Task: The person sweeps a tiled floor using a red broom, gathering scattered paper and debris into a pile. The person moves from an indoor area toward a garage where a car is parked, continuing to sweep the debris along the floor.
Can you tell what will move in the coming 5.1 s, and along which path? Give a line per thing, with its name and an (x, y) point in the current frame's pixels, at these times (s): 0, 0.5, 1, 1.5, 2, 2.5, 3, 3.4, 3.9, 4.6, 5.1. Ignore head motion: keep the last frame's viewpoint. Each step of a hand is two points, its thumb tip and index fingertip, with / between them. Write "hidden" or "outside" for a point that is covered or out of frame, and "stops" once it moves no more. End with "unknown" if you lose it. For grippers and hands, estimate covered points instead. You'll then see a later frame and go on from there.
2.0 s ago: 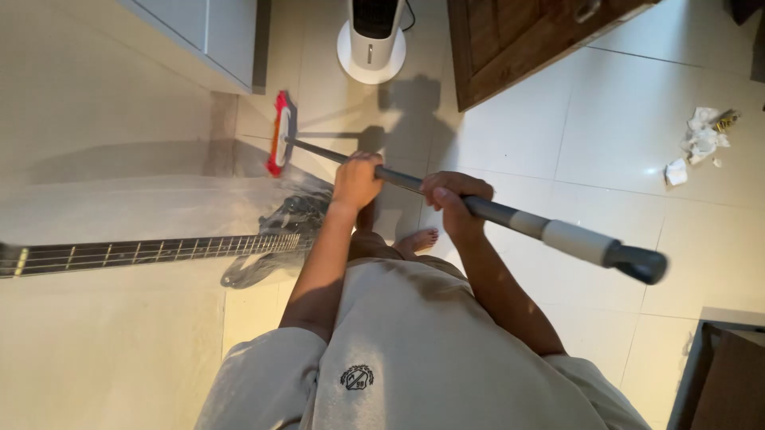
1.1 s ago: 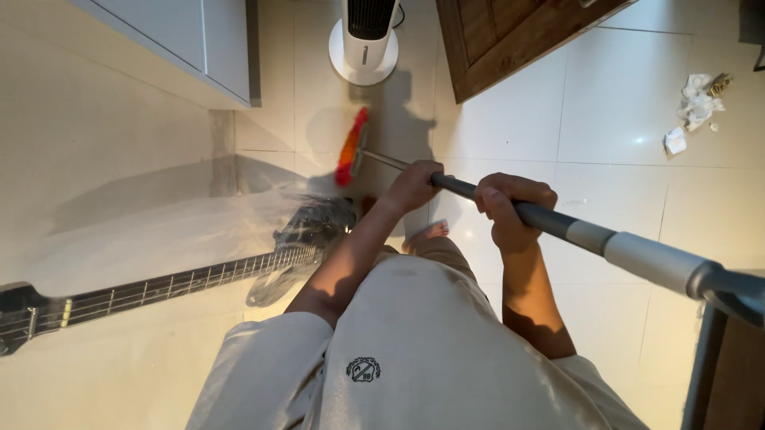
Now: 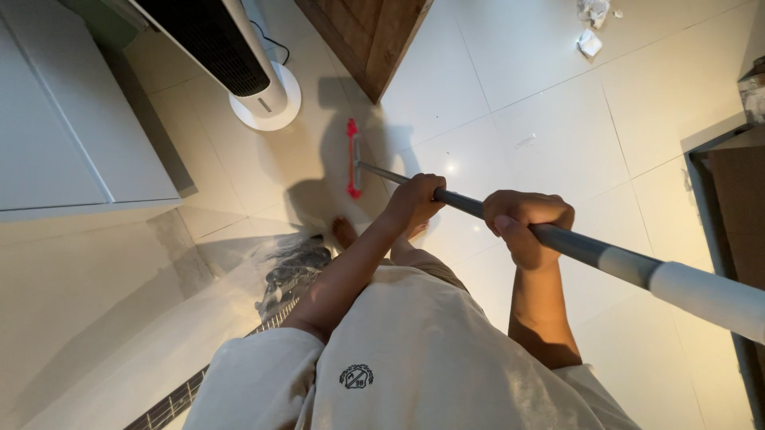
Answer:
red broom with grey handle: (452, 199) (489, 187) (526, 164) (547, 134) (562, 75) (517, 18) (521, 7) (506, 20) (508, 29) (588, 50) (559, 120)
wooden door with metal handles: (365, 36) (365, 36) (365, 36) (365, 36) (365, 36) (365, 36) outside outside outside outside outside
left hand: (443, 202)/(440, 200) (475, 191)/(474, 190) (502, 167)/(494, 168) (533, 151)/(522, 143) (539, 63)/(544, 53) outside outside outside outside (539, 95)/(537, 38) (533, 150)/(514, 146)
right hand: (495, 213)/(522, 244) (518, 191)/(543, 218) (606, 161)/(613, 186) (594, 107)/(600, 142) (584, 18)/(581, 49) outside outside outside outside (600, 4)/(600, 37) (643, 59)/(628, 90)

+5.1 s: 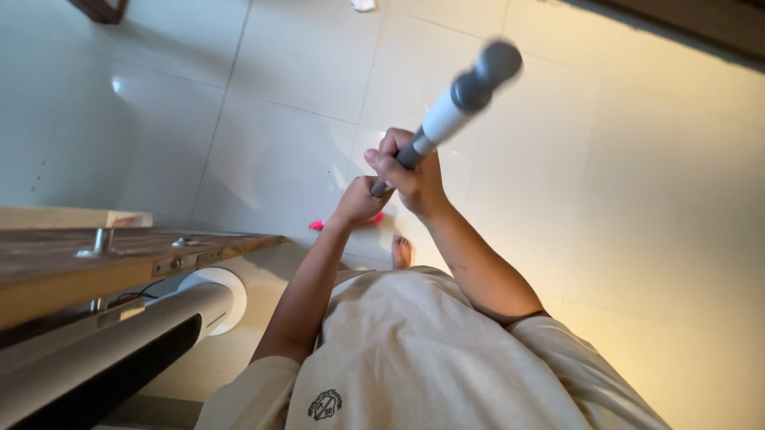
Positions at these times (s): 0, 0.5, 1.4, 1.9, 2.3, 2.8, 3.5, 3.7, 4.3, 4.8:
red broom with grey handle: (380, 188) (406, 195) (471, 214) (534, 238) (512, 225) (560, 237) (566, 215) (593, 214) (540, 162) (582, 168)
left hand: (396, 192)/(383, 201) (409, 202)/(402, 200) (459, 207)/(451, 216) (505, 242)/(504, 241) (487, 217)/(477, 218) (527, 243)/(525, 240) (530, 221)/(530, 214) (560, 226)/(564, 218) (507, 177)/(507, 172) (558, 190)/(555, 184)
right hand: (366, 152)/(385, 169) (425, 190)/(442, 213) (522, 203)/(523, 221) (595, 226)/(602, 246) (580, 236)/(576, 253) (641, 230)/(643, 250) (670, 223)/(670, 239) (686, 209)/(693, 227) (624, 146)/(621, 162) (640, 142)/(644, 159)

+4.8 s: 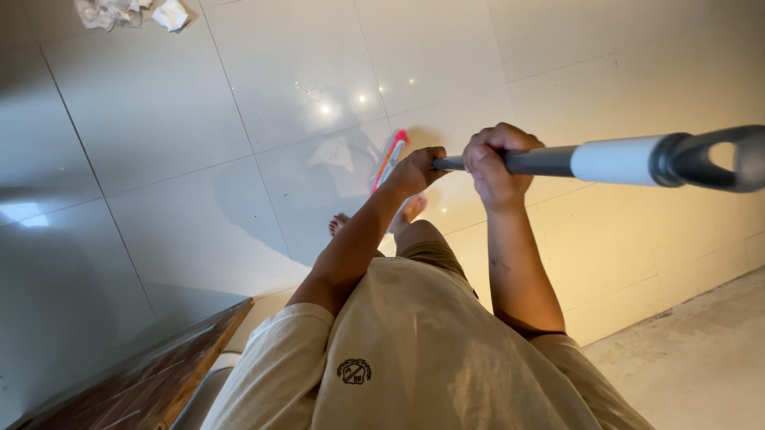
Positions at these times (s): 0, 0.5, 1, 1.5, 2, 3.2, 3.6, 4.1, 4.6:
red broom with grey handle: (447, 164) (458, 147) (532, 108) (492, 94) (502, 60) (393, 85) (362, 93) outside (375, 8)
left hand: (447, 174)/(441, 168) (443, 162)/(437, 155) (509, 131)/(507, 123) (467, 108)/(461, 113) (484, 87)/(481, 79) (395, 94)/(389, 103) (360, 101)/(355, 111) (431, 34)/(425, 37) (368, 47)/(364, 45)
right hand: (473, 145)/(487, 159) (543, 119)/(544, 140) (598, 68)/(606, 91) (592, 44)/(586, 67) (568, 20)/(576, 31) (419, 38)/(440, 52) (404, 40)/(420, 55) outside outside

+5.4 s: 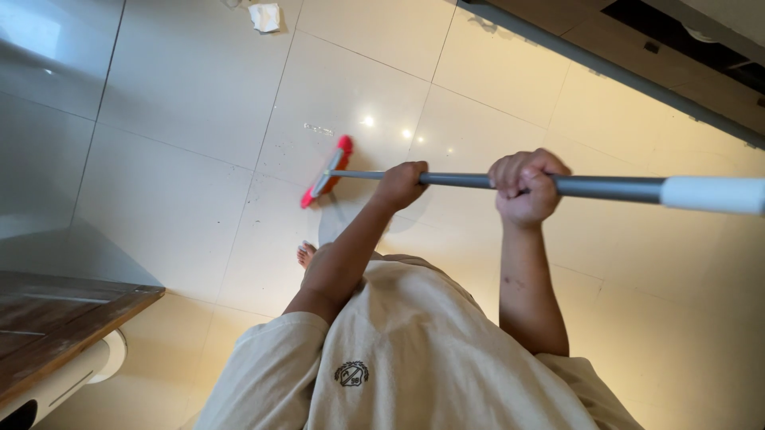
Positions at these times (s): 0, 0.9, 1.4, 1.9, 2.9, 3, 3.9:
red broom with grey handle: (440, 179) (436, 131) (422, 105) (381, 97) (362, 86) (375, 75) outside
left hand: (425, 181)/(422, 180) (426, 141)/(422, 135) (412, 122)/(410, 116) (381, 119)/(377, 112) (361, 106)/(356, 102) (375, 99)/(369, 94) (397, 34)/(398, 34)
right hand: (529, 170)/(528, 185) (507, 121)/(511, 138) (532, 87)/(532, 106) (421, 73)/(433, 90) (410, 63)/(419, 81) (441, 40)/(445, 62) outside

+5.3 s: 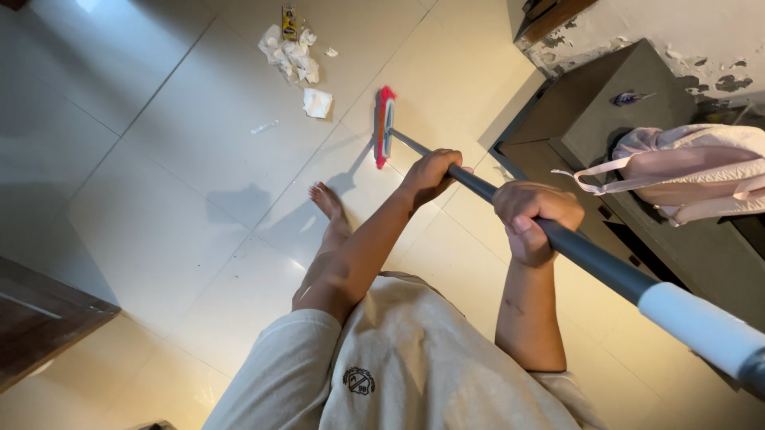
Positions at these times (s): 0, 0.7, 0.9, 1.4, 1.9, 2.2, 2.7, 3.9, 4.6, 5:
red broom with grey handle: (466, 179) (417, 133) (408, 124) (369, 125) (416, 60) (386, 49) outside outside outside outside
left hand: (461, 176)/(457, 172) (413, 145)/(407, 143) (410, 138)/(406, 135) (363, 141)/(361, 135) (412, 85)/(413, 82) (379, 74)/(376, 74) (458, 9)/(454, 11) outside outside outside
right hand: (508, 221)/(514, 230) (526, 128)/(522, 151) (453, 125)/(460, 147) (447, 113)/(448, 127) (472, 20)/(479, 45) (458, 7)/(464, 27) outside outside outside outside

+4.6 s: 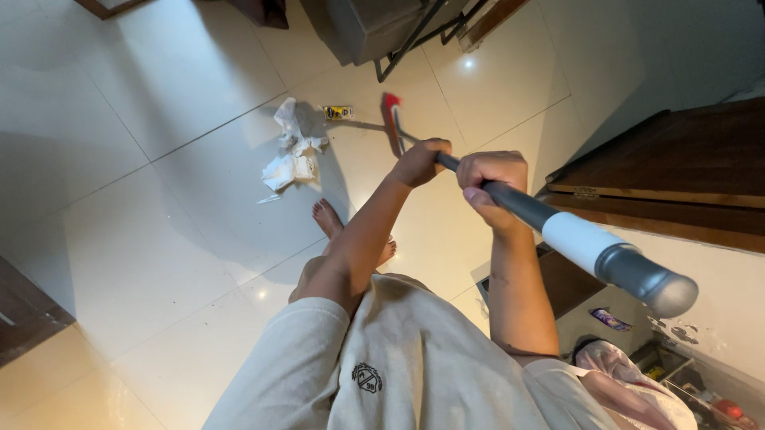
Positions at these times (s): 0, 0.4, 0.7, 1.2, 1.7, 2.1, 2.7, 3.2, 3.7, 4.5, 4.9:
red broom with grey handle: (449, 161) (439, 163) (431, 154) (424, 158) (385, 164) (408, 152) (385, 152) (420, 152) (390, 140) (418, 77) (395, 38)
left hand: (446, 165)/(447, 158) (433, 171)/(434, 164) (435, 151)/(429, 153) (420, 164)/(422, 155) (379, 167)/(382, 161) (407, 150)/(399, 157) (373, 159)/(374, 155) (410, 160)/(410, 155) (377, 146)/(372, 148) (397, 91)/(394, 94) (391, 59)/(393, 51)
right hand: (460, 188)/(475, 199) (488, 189)/(498, 200) (451, 181)/(466, 192) (500, 193)/(509, 196) (441, 183)/(449, 183) (497, 170)/(502, 179) (452, 157)/(457, 162) (456, 150)/(471, 155) (463, 132)/(470, 143) (484, 50)/(485, 64) (410, 29)/(431, 50)

